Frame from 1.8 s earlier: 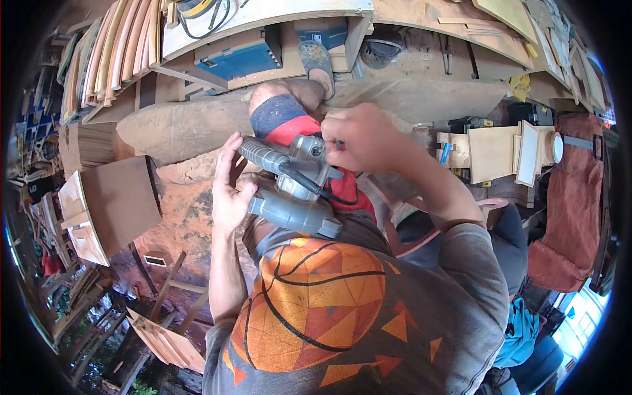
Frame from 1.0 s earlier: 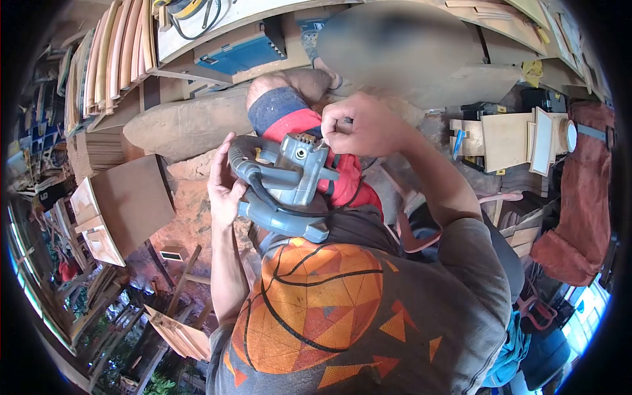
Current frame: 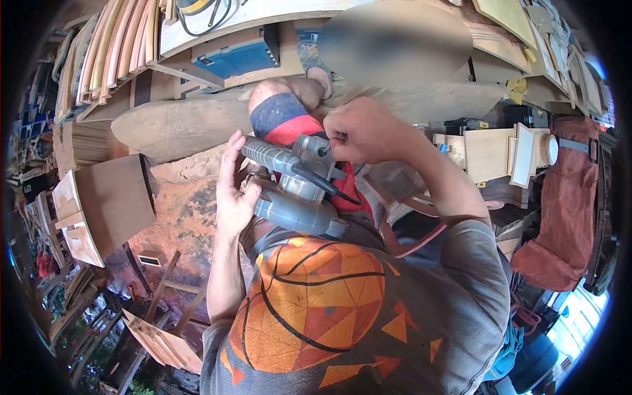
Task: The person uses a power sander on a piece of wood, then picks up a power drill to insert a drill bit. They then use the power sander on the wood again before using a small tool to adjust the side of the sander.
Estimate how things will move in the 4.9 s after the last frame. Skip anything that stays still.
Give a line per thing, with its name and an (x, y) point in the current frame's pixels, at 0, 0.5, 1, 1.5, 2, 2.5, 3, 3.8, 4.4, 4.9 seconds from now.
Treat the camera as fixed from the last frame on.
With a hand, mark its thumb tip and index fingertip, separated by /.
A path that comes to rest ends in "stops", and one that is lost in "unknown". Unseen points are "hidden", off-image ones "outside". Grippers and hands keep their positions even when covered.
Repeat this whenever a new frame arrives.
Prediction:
grey corded power tool: (296, 186) (295, 186) (293, 186) (294, 185) (296, 184) (296, 184) (297, 185) (298, 182) (286, 170) (289, 201)
small blue and black screwdriver: (339, 137) (344, 153) (350, 168) (349, 174) (353, 173) hidden hidden hidden hidden hidden
left hand: (253, 183)/(242, 137) (253, 182)/(241, 138) (252, 184)/(242, 139) (252, 182)/(241, 138) (254, 182)/(243, 138) (256, 181)/(245, 137) (255, 181)/(245, 138) (255, 175)/(245, 135) (245, 159)/(249, 138) (271, 202)/(262, 184)
right hand: (337, 147)/(343, 140) (333, 156)/(335, 152) (331, 163)/(329, 154) (329, 165)/(319, 156) (336, 164)/(324, 152) (342, 166)/(326, 153) (343, 168)/(327, 154) (356, 109)/(340, 102) (392, 118)/(385, 120) (362, 179)/(360, 179)

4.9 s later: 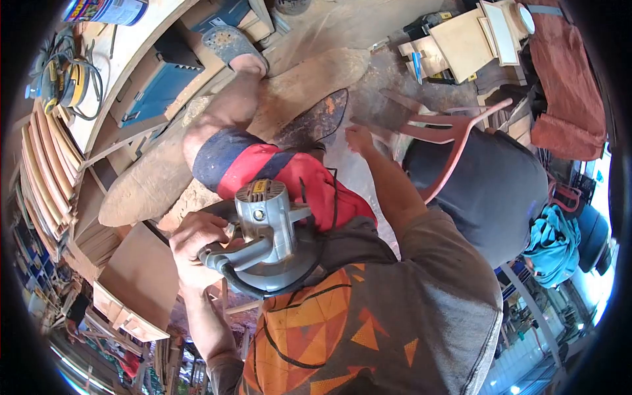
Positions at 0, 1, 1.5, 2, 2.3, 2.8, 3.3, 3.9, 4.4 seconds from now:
grey corded power tool: (262, 237) (295, 189) (287, 188) (253, 243) (246, 253) (220, 194) (221, 208) (237, 203) (238, 197)
small blue and black screwdriver: hidden hidden hidden (329, 69) outside outside (226, 138) (246, 140) (257, 115)
small black round cap: outside outside outside outside outside (180, 25) (187, 171) (201, 169) (213, 148)
left hand: (244, 249)/(224, 238) (284, 194)/(276, 195) (279, 197)/(273, 201) (239, 251)/(229, 259) (230, 256)/(216, 267) (192, 197)/(175, 203) (201, 209)/(184, 211) (221, 198)/(201, 202) (219, 194)/(199, 196)
right hand: (346, 131)/(345, 132) (311, 127)/(313, 126) (315, 133)/(318, 130) (319, 74)/(329, 77) outside outside (232, 145)/(203, 141) (261, 133)/(211, 140) (259, 122)/(225, 121)

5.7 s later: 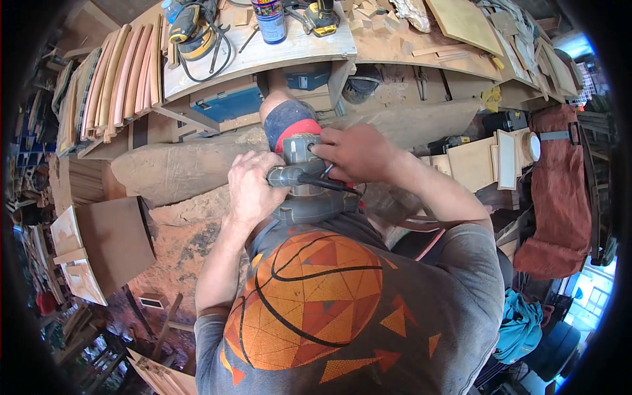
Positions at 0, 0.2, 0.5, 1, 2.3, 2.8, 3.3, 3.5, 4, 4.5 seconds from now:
grey corded power tool: (308, 180) (309, 180) (310, 179) (312, 180) (327, 185) (324, 189) (322, 186) (319, 185) (320, 180) (324, 182)
small blue and black screwdriver: (328, 170) (331, 168) (340, 165) (335, 145) (353, 160) (353, 151) (342, 157) (344, 151) (347, 139) (355, 147)
small black round cap: (311, 147) (314, 147) (317, 147) (319, 146) hidden (332, 159) hidden hidden hidden (333, 150)
left hand: (286, 177)/(281, 167) (287, 177)/(283, 167) (290, 176)/(284, 166) (293, 176)/(288, 168) (315, 187)/(314, 176) (313, 191)/(311, 180) (308, 190)/(308, 177) (306, 189)/(305, 178) (307, 181)/(306, 171) (308, 181)/(307, 173)
right hand: (335, 170)/(318, 151) (335, 172)/(321, 152) (342, 165)/(326, 148) (334, 149)/(320, 134) (358, 157)/(342, 150) (347, 162)/(341, 153) (345, 162)/(336, 154) (343, 161)/(336, 151) (338, 153)/(340, 145) (341, 157)/(343, 149)

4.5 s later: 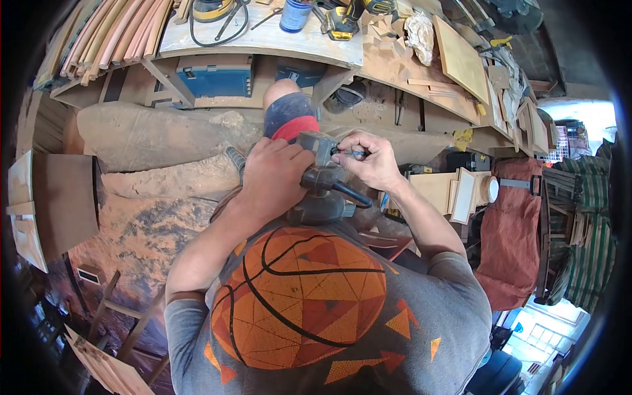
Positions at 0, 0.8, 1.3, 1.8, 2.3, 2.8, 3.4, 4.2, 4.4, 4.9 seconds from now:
small blue and black screwdriver: (352, 153) (343, 154) (346, 148) (341, 136) (343, 154) (350, 139) (346, 168) stops
left hand: (301, 176)/(304, 167) (298, 179)/(305, 167) (297, 178)/(302, 166) (298, 175)/(301, 165) (294, 178)/(298, 166) (292, 180)/(296, 169) (290, 179)/(294, 168) (288, 179)/(293, 167) (292, 179)/(296, 166) (293, 174)/(299, 161)
right hand: (336, 160)/(339, 152) (345, 156)/(337, 149) (330, 155)/(337, 150) (326, 144)/(336, 156) (336, 155)/(333, 148) (332, 144)/(336, 159) (341, 166)/(331, 153) (338, 170)/(327, 152) (338, 168)/(329, 150) (341, 167)/(331, 148)

